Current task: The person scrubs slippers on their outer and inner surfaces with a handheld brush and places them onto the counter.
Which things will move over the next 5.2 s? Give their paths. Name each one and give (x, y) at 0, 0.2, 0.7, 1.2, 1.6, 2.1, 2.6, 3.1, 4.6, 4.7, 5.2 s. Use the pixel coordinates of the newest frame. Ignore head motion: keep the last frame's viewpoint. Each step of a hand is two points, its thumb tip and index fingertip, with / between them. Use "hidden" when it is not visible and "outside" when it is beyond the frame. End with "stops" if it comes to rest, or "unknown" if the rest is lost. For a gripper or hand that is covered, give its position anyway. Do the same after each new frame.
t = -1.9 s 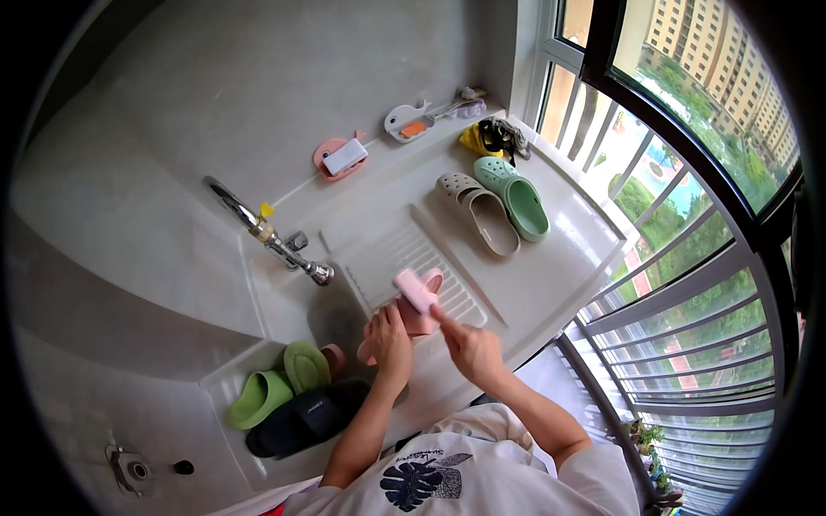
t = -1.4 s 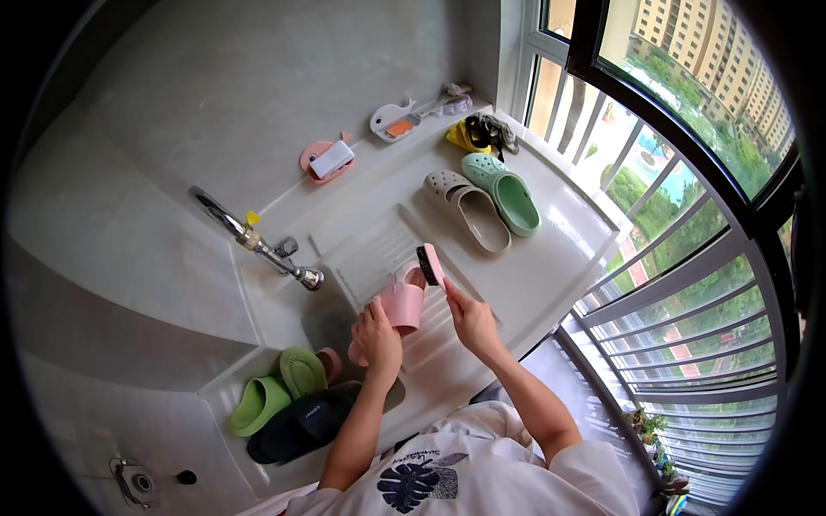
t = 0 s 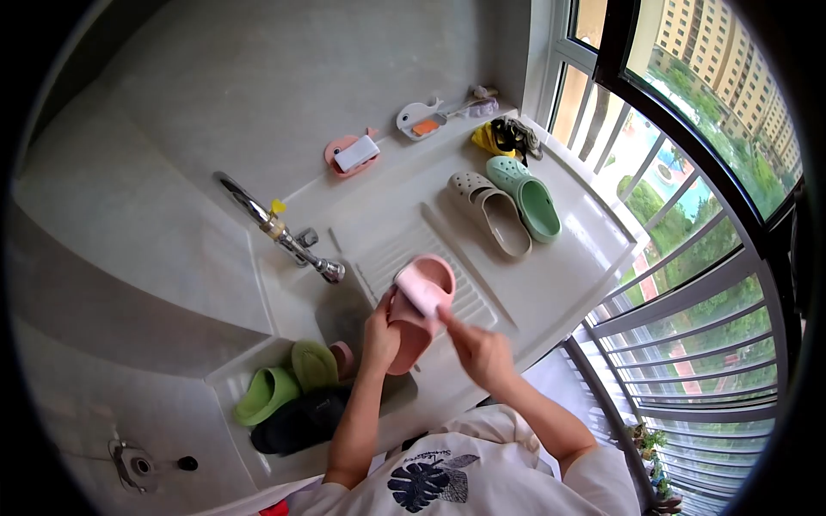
pink slide slipper: (416, 320) (421, 314) (424, 306) (414, 280) (406, 281) (403, 296) (403, 290) (397, 286) (397, 289) (397, 289) (389, 287)
pink scrub brush: (425, 297) (443, 290) (438, 285) (406, 311) (400, 318) (426, 291) (418, 304) (426, 302) (441, 270) (442, 265) (441, 278)
left hand: (396, 313)/(392, 285) (408, 307)/(397, 289) (393, 287)/(428, 276) (372, 290)/(403, 272) (359, 292)/(400, 273) (368, 293)/(391, 273) (365, 297)/(390, 277) (359, 290)/(383, 268) (399, 301)/(392, 280) (398, 300)/(391, 278) (386, 299)/(381, 278)
right hand: (453, 336)/(443, 308) (464, 322)/(458, 300) (462, 324)/(453, 297) (439, 354)/(425, 325) (440, 356)/(423, 330) (448, 344)/(441, 310) (447, 350)/(437, 317) (450, 349)/(442, 318) (459, 318)/(455, 285) (455, 317)/(453, 282) (453, 329)/(456, 292)

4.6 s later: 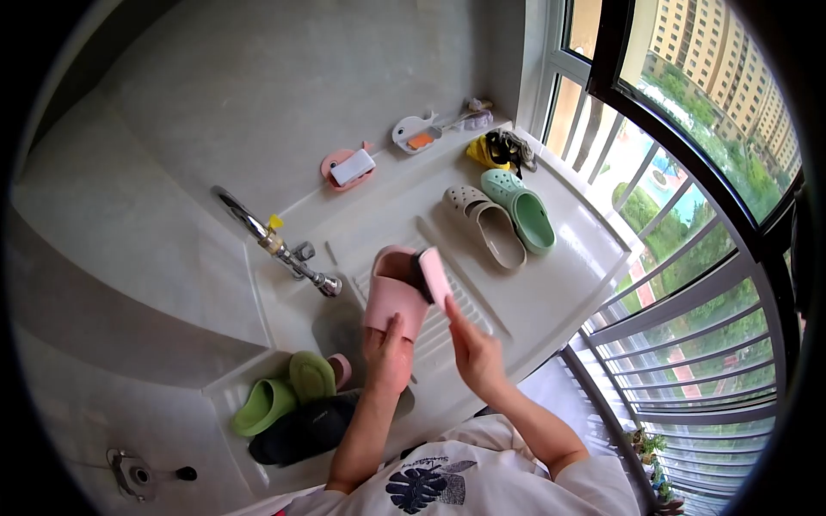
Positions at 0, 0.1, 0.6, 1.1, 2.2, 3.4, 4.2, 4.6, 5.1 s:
pink slide slipper: (394, 303) (394, 302) (385, 301) (383, 310) (378, 318) (406, 354) (400, 351) (388, 347) (393, 344)
pink scrub brush: (436, 284) (438, 279) (437, 292) (450, 281) (425, 304) (417, 317) (434, 298) (408, 308) (401, 356)
left hand: (396, 314)/(388, 293) (394, 313)/(387, 292) (383, 313)/(377, 292) (410, 321)/(411, 310) (420, 330)/(413, 321) (403, 353)/(397, 352) (395, 339)/(393, 346) (369, 323)/(377, 327) (370, 325)/(376, 321)
right hand: (455, 331)/(450, 299) (451, 330)/(449, 296) (449, 342)/(451, 305) (460, 337)/(462, 298) (454, 349)/(442, 318) (448, 348)/(435, 321) (454, 332)/(445, 304) (430, 361)/(415, 333) (442, 363)/(420, 342)

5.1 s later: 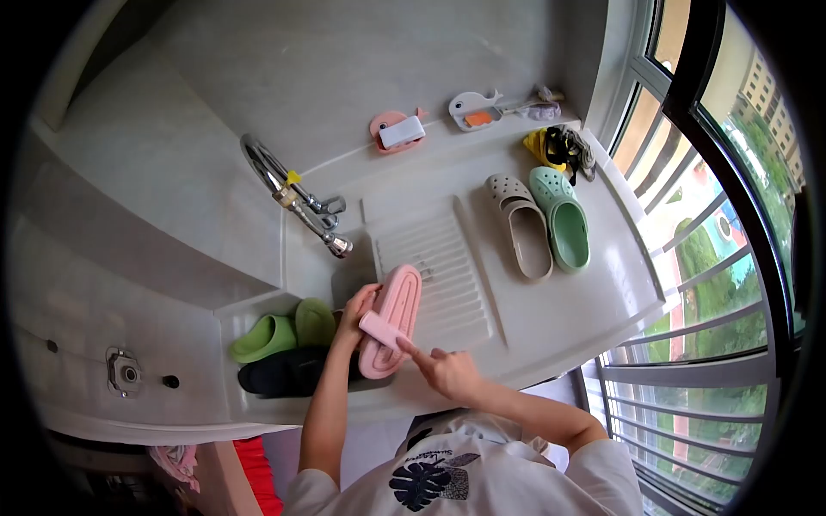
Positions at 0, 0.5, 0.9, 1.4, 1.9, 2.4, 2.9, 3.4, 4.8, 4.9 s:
pink slide slipper: (391, 317) (440, 280) (441, 306) (439, 306) (439, 310) (438, 307) (436, 308) (436, 309) (440, 305) (448, 305)
pink scrub brush: (387, 333) (498, 255) (491, 295) (442, 320) (452, 297) (439, 299) (448, 307) (447, 313) (463, 304) (493, 295)
left hand: (374, 293)/(382, 290) (447, 311)/(452, 284) (436, 329)/(420, 279) (427, 320)/(429, 290) (427, 326)/(425, 293) (427, 324)/(427, 290) (433, 326)/(432, 286) (430, 329)/(433, 286) (434, 336)/(442, 280) (437, 334)/(444, 280)
right hand: (426, 353)/(408, 326) (517, 286)/(515, 276) (537, 304)/(522, 289) (444, 321)/(432, 316) (467, 301)/(458, 295) (442, 308)/(438, 302) (453, 316)/(443, 310) (450, 326)/(442, 314) (484, 307)/(476, 303) (526, 292)/(515, 289)

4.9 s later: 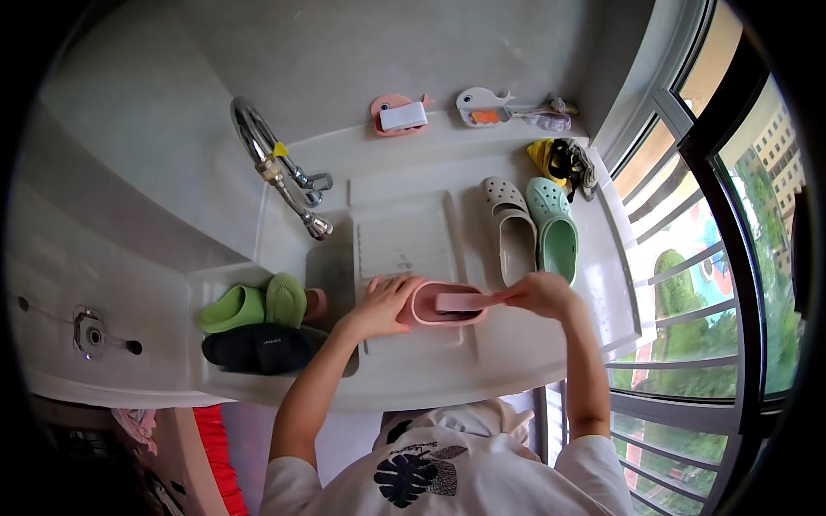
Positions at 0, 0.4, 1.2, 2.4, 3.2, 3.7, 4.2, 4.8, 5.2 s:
pink scrub brush: (471, 302) (476, 302) (465, 292) (437, 283) (466, 297) (440, 314) (433, 325) (472, 304) (465, 292)
left hand: (408, 332)/(423, 278) (417, 330)/(426, 281) (415, 330)/(424, 281) (404, 314)/(419, 267) (419, 329)/(422, 283) (419, 328)/(424, 285) (422, 333)/(420, 294) (420, 329)/(420, 284) (418, 326)/(418, 278)
right hand: (506, 304)/(495, 299) (512, 311)/(500, 302) (501, 298)/(488, 290) (476, 287)/(467, 279) (502, 306)/(491, 296) (460, 303)/(454, 300) (445, 331)/(446, 326) (507, 306)/(498, 301) (497, 297)/(483, 291)

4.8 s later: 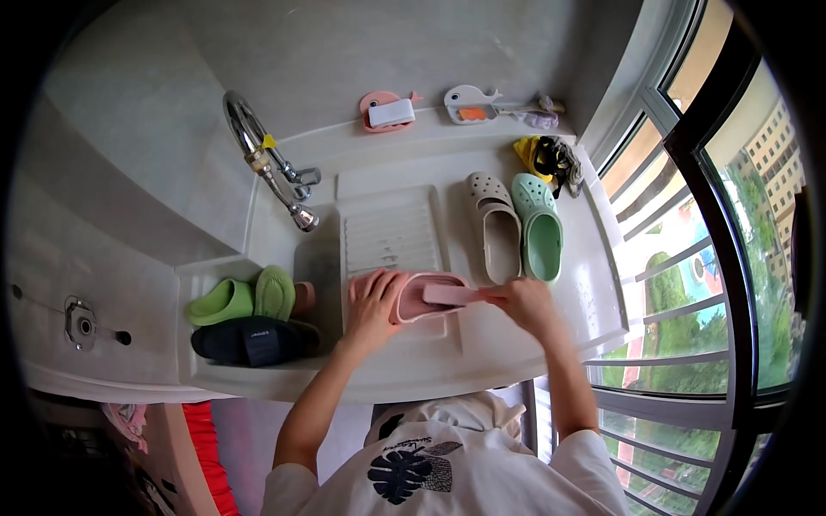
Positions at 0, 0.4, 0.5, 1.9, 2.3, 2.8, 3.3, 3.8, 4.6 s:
pink slide slipper: (409, 298) (408, 294) (406, 294) (386, 298) (389, 297) (400, 295) (390, 293) (388, 300) (388, 310)
pink scrub brush: (456, 295) (449, 284) (426, 293) (397, 295) (412, 294) (443, 283) (440, 273) (399, 278) (419, 273)
left hand: (404, 321)/(404, 275) (402, 318)/(402, 270) (402, 318)/(402, 270) (377, 322)/(349, 257) (376, 324)/(360, 260) (375, 324)/(362, 273) (353, 296)/(345, 283) (356, 320)/(347, 311) (355, 331)/(348, 318)
right hand: (491, 298)/(482, 293) (481, 289)/(467, 283) (458, 299)/(442, 293) (410, 294)/(403, 294) (418, 297)/(410, 297) (472, 288)/(465, 280) (470, 302)/(470, 294) (437, 316)/(424, 289) (446, 307)/(436, 282)

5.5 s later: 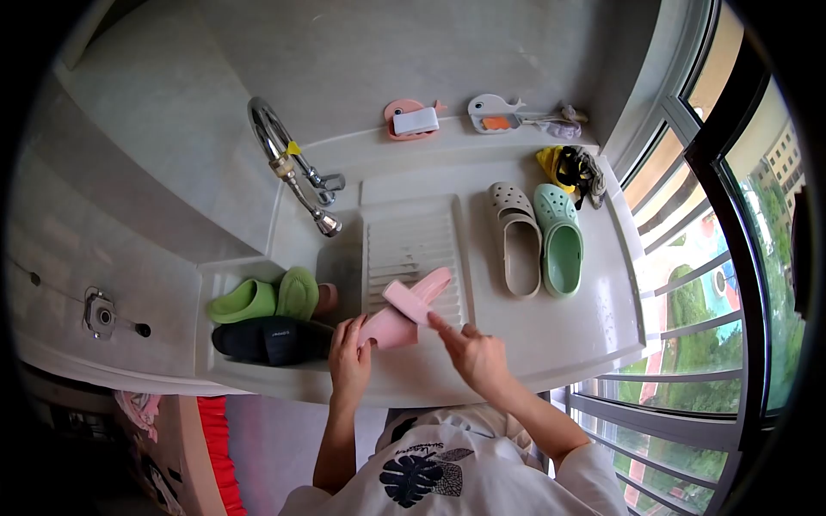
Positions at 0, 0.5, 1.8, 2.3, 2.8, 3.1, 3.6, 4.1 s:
pink slide slipper: (398, 320) (404, 303) (408, 288) (404, 288) (399, 301) (402, 299) (396, 300) (405, 294)
pink scrub brush: (413, 307) (448, 276) (448, 271) (402, 310) (422, 294) (429, 287) (414, 289) (382, 323)
left hand: (369, 340)/(363, 315) (413, 310)/(395, 292) (406, 296)/(394, 275) (391, 307)/(382, 289) (395, 302)/(389, 281) (398, 303)/(393, 288) (392, 308)/(378, 290) (384, 312)/(371, 296)
right hand: (447, 338)/(434, 313) (464, 312)/(459, 285) (474, 322)/(471, 289) (447, 351)/(433, 321) (458, 344)/(449, 311) (460, 335)/(455, 301) (448, 335)/(442, 300) (436, 357)/(419, 329)

